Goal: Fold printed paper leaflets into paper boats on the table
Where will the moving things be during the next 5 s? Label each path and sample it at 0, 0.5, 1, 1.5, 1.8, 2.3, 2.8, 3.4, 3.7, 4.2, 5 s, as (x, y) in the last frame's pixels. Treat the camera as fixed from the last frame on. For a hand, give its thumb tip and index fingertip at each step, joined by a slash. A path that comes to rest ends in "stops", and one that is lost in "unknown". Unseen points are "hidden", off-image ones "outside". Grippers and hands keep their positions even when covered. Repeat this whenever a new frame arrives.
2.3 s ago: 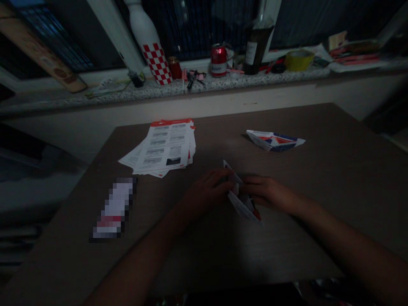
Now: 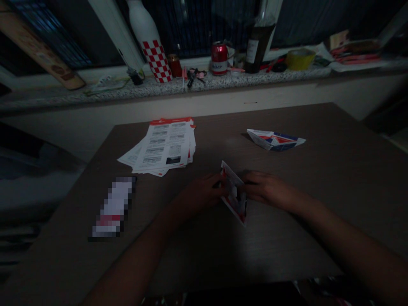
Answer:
white and red paper boat: (234, 193) (228, 175) (229, 175) (232, 173) (233, 174) (232, 173) (233, 172) (233, 170) (235, 172) (235, 173) (232, 175)
blue, red and white paper boat: (276, 140) (276, 140) (276, 140) (276, 140) (276, 140) (276, 140) (276, 140) (274, 140) (267, 140) (244, 151) (234, 164)
left hand: (221, 198)/(230, 196) (219, 185)/(221, 181) (210, 181)/(210, 173) (208, 178)/(208, 174) (208, 178)/(208, 177) (210, 182)/(210, 177) (206, 179)/(208, 178) (206, 176)/(206, 175) (207, 176)/(208, 175) (209, 176)/(209, 175) (209, 176)/(207, 168)
right hand: (245, 194)/(238, 193) (249, 196)/(240, 185) (252, 180)/(247, 178) (255, 177)/(251, 173) (255, 176)/(254, 171) (256, 175)/(256, 171) (259, 170)/(259, 163) (286, 149)/(289, 144) (282, 147)/(285, 146) (267, 160)/(270, 156) (258, 170)/(257, 167)

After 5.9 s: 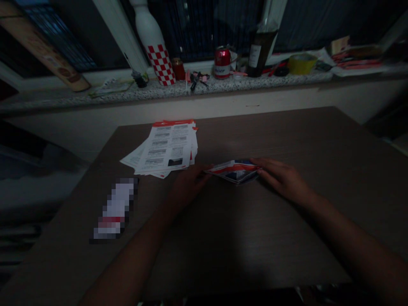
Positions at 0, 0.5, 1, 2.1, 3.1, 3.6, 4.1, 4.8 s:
blue, red and white paper boat: (235, 169) (234, 169) (236, 173) (236, 174) (234, 175) (236, 176) stops
left hand: (209, 176)/(212, 166) (208, 171)/(209, 165) (210, 175)/(211, 171) (221, 191)/(222, 169) (223, 191)/(223, 174) (225, 191)/(225, 175) stops
right hand: (260, 173)/(250, 162) (252, 187)/(248, 159) (249, 190)/(242, 162) (247, 189)/(241, 166) (245, 190)/(238, 169) (244, 190)/(239, 171) stops

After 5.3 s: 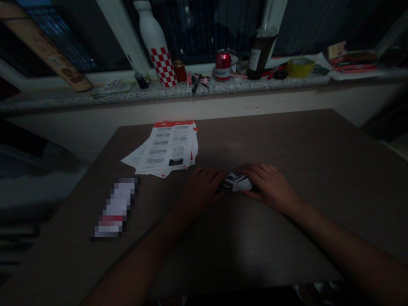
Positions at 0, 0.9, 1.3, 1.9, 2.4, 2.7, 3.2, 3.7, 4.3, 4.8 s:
white and red paper boat: (236, 184) (237, 180) (240, 167) (271, 144) (265, 146) stops
blue, red and white paper boat: (237, 178) (239, 172) (240, 160) (273, 138) (266, 143) stops
left hand: (225, 191)/(226, 177) (221, 184)/(225, 177) (217, 180)/(219, 164) (216, 185)/(220, 175) (215, 185)/(219, 175) (209, 178)/(211, 172) (187, 169)/(184, 163) (181, 163)/(181, 163) (184, 167)/(182, 164) (181, 163)/(182, 162)
right hand: (242, 189)/(238, 173) (252, 180)/(248, 169) (260, 168)/(258, 165) (281, 150)/(284, 147) (256, 176)/(251, 166) (246, 187)/(239, 178) stops

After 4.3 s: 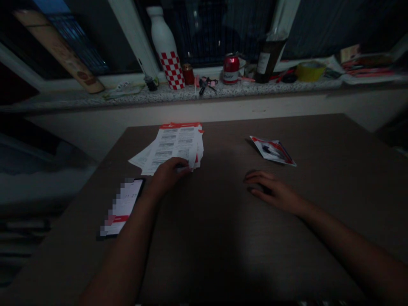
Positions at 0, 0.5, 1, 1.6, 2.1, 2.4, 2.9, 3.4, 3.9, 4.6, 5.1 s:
printed leaflet with red header: (174, 148) (175, 147) (186, 155) (217, 175) (222, 176) (225, 176) (227, 172) (229, 171) (230, 174) (236, 198) (235, 198)
printed leaflet sheets with photos: hidden hidden hidden hidden (225, 224) (224, 218) (222, 212) (219, 211) (217, 212) (196, 191) (200, 187)
left hand: (189, 169)/(187, 166) (186, 165)/(187, 164) (201, 173)/(199, 174) (229, 210)/(226, 212) (226, 202)/(224, 206) (201, 203)/(196, 183) (185, 190)/(186, 186) (183, 191)/(185, 187) (181, 193)/(185, 186) (178, 190)/(181, 188) (196, 182)/(201, 174)
right hand: (252, 193)/(245, 185) (252, 192)/(244, 185) (253, 191)/(244, 182) (244, 212)/(231, 199) (239, 209)/(232, 205) (242, 199)/(237, 199) (244, 197)/(240, 199) (249, 196)/(248, 200) (252, 203)/(240, 197) (269, 218)/(254, 212) (266, 220)/(251, 215)

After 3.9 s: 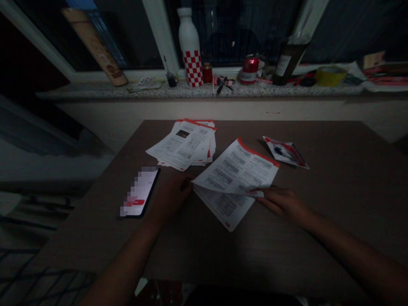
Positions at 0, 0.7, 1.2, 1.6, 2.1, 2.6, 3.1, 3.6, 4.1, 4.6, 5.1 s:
printed leaflet with red header: (241, 171) (245, 194) (244, 193) (247, 196) (253, 197) (255, 200) (256, 193) (241, 188) (237, 181) (245, 179) (244, 179)
printed leaflet sheets with photos: (225, 206) (206, 185) (212, 180) (209, 176) (203, 168) (190, 157) (189, 155) (183, 148) stops
left hand: (191, 185)/(195, 179) (189, 182)/(191, 180) (206, 176)/(211, 169) (195, 170)/(200, 165) (182, 162)/(184, 161) (167, 156)/(168, 154) (173, 156)/(167, 144) (194, 163)/(195, 154) (214, 173)/(218, 162) (213, 168)/(218, 159) (229, 194)/(235, 178)
right hand: (260, 201)/(248, 194) (275, 218)/(261, 210) (272, 219)/(258, 213) (278, 226)/(262, 212) (280, 218)/(271, 213) (283, 212)/(272, 205) (283, 214)/(272, 208) (266, 212)/(255, 203) (258, 203)/(249, 195) (265, 200)/(257, 191) (270, 185)/(263, 172)

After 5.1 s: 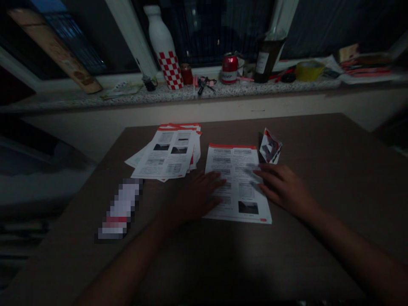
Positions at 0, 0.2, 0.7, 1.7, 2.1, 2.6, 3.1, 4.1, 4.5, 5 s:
printed leaflet with red header: (235, 182) (235, 178) (236, 176) (233, 177) (232, 175) (236, 185) (237, 192) (238, 200) stops
left hand: (220, 199)/(225, 181) (225, 202)/(228, 182) (226, 200)/(230, 181) (222, 225)/(231, 197) (217, 201)/(225, 197) (218, 189)/(221, 186) (216, 190)/(218, 182) (216, 191)/(220, 180) (215, 187)/(218, 178) (214, 187)/(216, 178)
right hand: (260, 186)/(253, 173) (266, 175)/(261, 159) (277, 169)/(272, 155) (266, 209)/(257, 201) (267, 202)/(259, 195) (261, 187)/(259, 185) (256, 186)/(251, 181) (255, 184)/(252, 178) (255, 183)/(253, 176) (256, 181)/(255, 176)

